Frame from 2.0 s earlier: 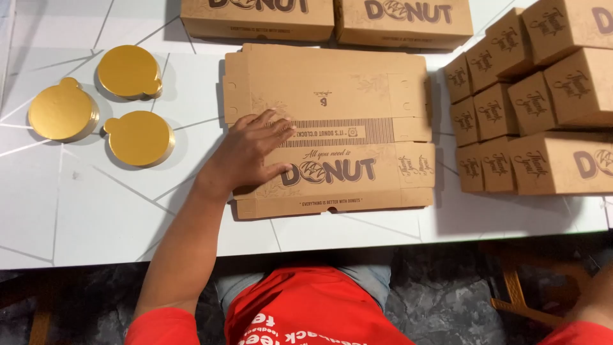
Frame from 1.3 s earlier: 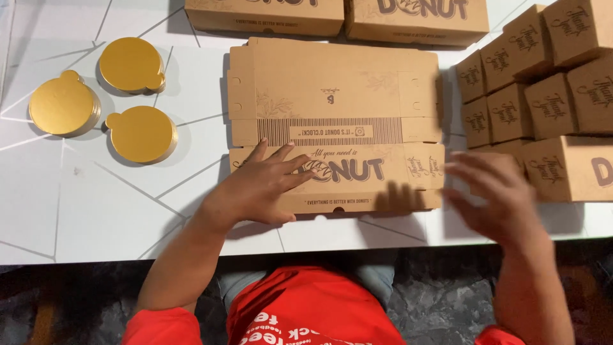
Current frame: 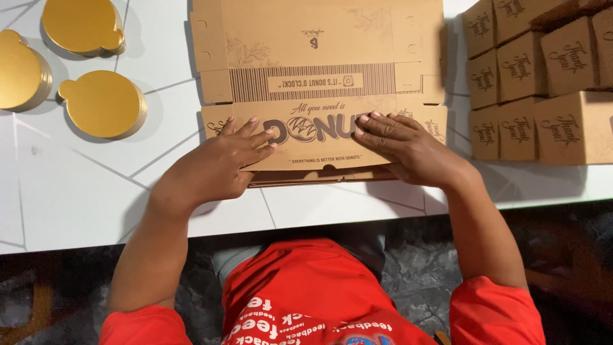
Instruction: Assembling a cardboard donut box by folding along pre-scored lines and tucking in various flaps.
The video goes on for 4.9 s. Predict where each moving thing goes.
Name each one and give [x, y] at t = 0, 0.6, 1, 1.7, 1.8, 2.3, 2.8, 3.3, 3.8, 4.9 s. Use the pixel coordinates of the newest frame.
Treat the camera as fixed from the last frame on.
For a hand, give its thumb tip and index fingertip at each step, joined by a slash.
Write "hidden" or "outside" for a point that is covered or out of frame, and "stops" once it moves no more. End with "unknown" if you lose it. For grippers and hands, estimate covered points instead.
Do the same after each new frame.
flat brown cardboard donut box blank: [322, 81] [321, 80] [322, 81] [322, 85] [322, 87] [351, 102] [331, 73] [320, 92] [319, 85] [322, 70]
left hand: [242, 168]/[277, 149] [217, 164]/[252, 150] [217, 165]/[257, 139] [244, 190]/[252, 141] [241, 168]/[246, 134] [190, 127]/[213, 87] [226, 53]/[218, 48] [255, 103]/[241, 65] [285, 187]/[290, 149] [270, 133]/[275, 121]
right hand: [383, 164]/[358, 136] [408, 157]/[379, 139] [411, 153]/[396, 136] [424, 152]/[397, 132] [425, 152]/[403, 132] [536, 129]/[520, 101] [444, 56]/[482, 13] [403, 75]/[416, 46] [371, 105]/[366, 97] [397, 138]/[382, 122]

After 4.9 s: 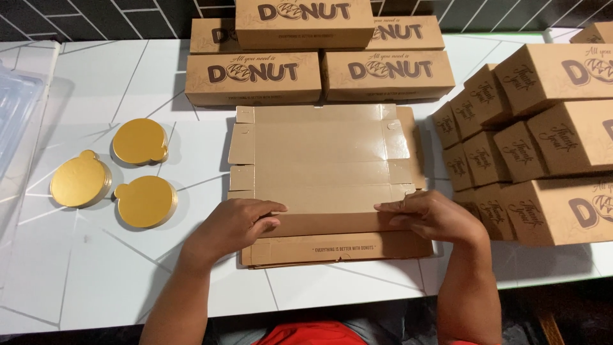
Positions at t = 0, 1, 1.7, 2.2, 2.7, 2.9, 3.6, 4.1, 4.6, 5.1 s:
left hand: [279, 223]/[284, 211] [315, 257]/[309, 209] [311, 244]/[310, 209] [339, 260]/[329, 217] [274, 252]/[261, 219] [312, 250]/[304, 216] [312, 223]/[311, 192] [312, 223]/[313, 190] [318, 235]/[329, 210] [312, 256]/[313, 231]
right hand: [394, 224]/[378, 210] [326, 247]/[328, 212] [357, 233]/[352, 198] [350, 221]/[344, 187] [350, 221]/[343, 188] [350, 222]/[343, 187] [334, 250]/[338, 215] [349, 238]/[359, 206] [370, 236]/[377, 206] [366, 239]/[377, 207]

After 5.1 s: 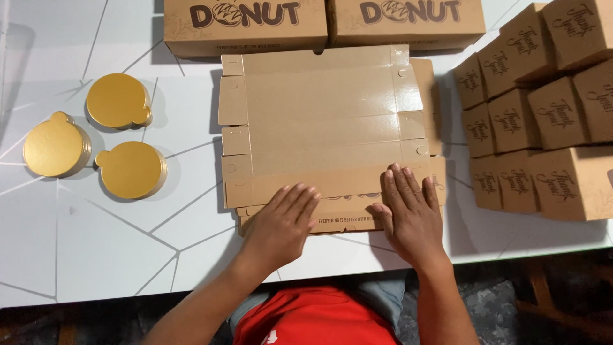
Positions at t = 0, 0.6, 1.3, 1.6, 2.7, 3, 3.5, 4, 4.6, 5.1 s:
flat brown cardboard donut box blank: [324, 125] [327, 125] [325, 127] [323, 124] [323, 124] [325, 123] [321, 163] [322, 158] stops
left hand: [315, 224]/[317, 198] [271, 224]/[268, 201] [280, 224]/[273, 202] [351, 222]/[345, 195] [288, 208]/[285, 180] [277, 201]/[289, 182] [272, 205]/[278, 212] [270, 199]/[284, 185] [271, 184]/[277, 169] [285, 166]/[284, 147]
right hand: [373, 206]/[385, 173] [327, 215]/[338, 180] [385, 209]/[394, 175] [378, 205]/[392, 174] [384, 203]/[393, 170] [390, 198]/[392, 169] [433, 210]/[431, 201] [435, 182]/[437, 167] [431, 182]/[436, 166] [414, 161]/[420, 144]

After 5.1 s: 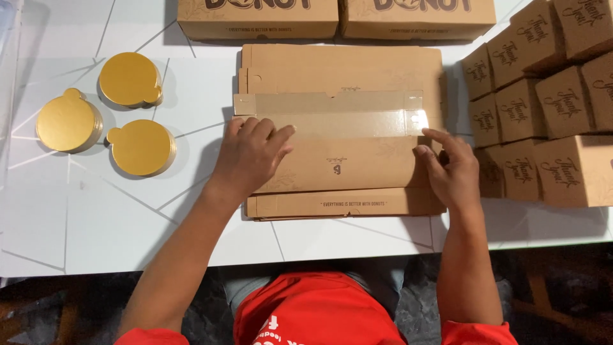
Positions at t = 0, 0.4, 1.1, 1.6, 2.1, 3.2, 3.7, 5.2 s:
left hand: [292, 149]/[290, 131] [310, 177]/[304, 142] [340, 184]/[328, 141] [305, 187]/[285, 142] [302, 187]/[284, 141] [291, 180]/[270, 141] [291, 182]/[270, 141] [291, 187]/[282, 136]
right hand: [419, 149]/[425, 133] [376, 173]/[387, 144] [358, 177]/[364, 146] [351, 177]/[362, 145] [345, 181]/[361, 146] [357, 178]/[372, 145] [347, 189]/[360, 152] [376, 193]/[397, 137]

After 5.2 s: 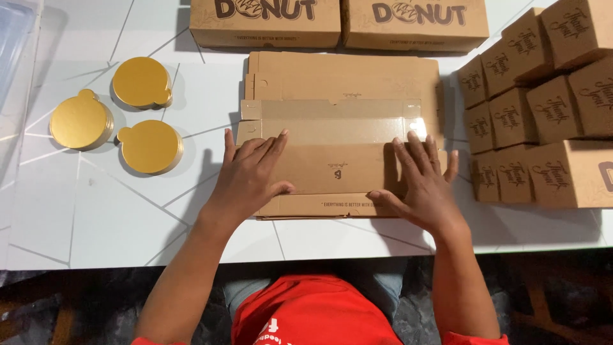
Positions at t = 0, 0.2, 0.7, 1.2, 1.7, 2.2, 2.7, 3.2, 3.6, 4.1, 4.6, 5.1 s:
left hand: [292, 187]/[285, 137] [278, 175]/[291, 150] [297, 220]/[293, 199] [298, 125]/[294, 113] [299, 93]/[297, 66] [302, 106]/[307, 99] [322, 111]/[325, 92] [319, 112]/[324, 94] [288, 106]/[279, 84] [318, 111]/[316, 91] [331, 117]/[330, 95] [296, 105]/[291, 87]
right hand: [374, 195]/[395, 141] [399, 184]/[406, 155] [380, 206]/[377, 187] [377, 206]/[374, 188] [390, 201]/[378, 184] [351, 121]/[347, 93] [340, 118]/[346, 93] [348, 116]/[353, 92] [363, 111]/[377, 90] [358, 115]/[367, 91] [351, 119]/[358, 93] [376, 107]/[385, 90]

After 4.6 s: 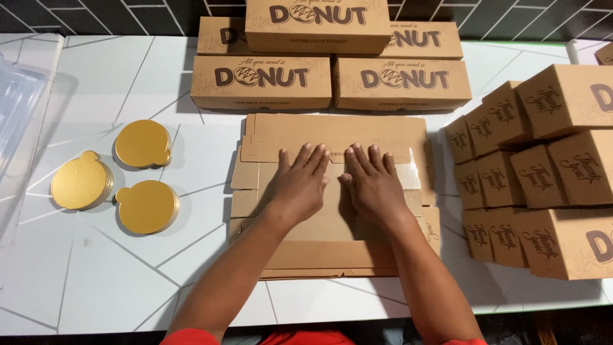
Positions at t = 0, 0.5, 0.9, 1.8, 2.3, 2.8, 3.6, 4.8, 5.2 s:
flat brown cardboard donut box blank: [329, 202] [329, 202] [327, 202] [328, 201] [329, 200] [334, 205] [331, 219] stops
left hand: [324, 177]/[324, 153] [290, 164]/[287, 145] [320, 175]/[324, 154] [300, 172]/[301, 146] [281, 172]/[282, 141] [265, 164]/[276, 149] [296, 267]/[287, 226] [338, 220]/[339, 191] [288, 214]/[291, 188]
right hand: [345, 175]/[351, 149] [369, 165]/[377, 146] [344, 169]/[345, 148] [368, 171]/[369, 147] [393, 152]/[384, 144] [403, 160]/[394, 144] [362, 262]/[370, 212] [376, 209]/[380, 185] [376, 209]/[380, 185]

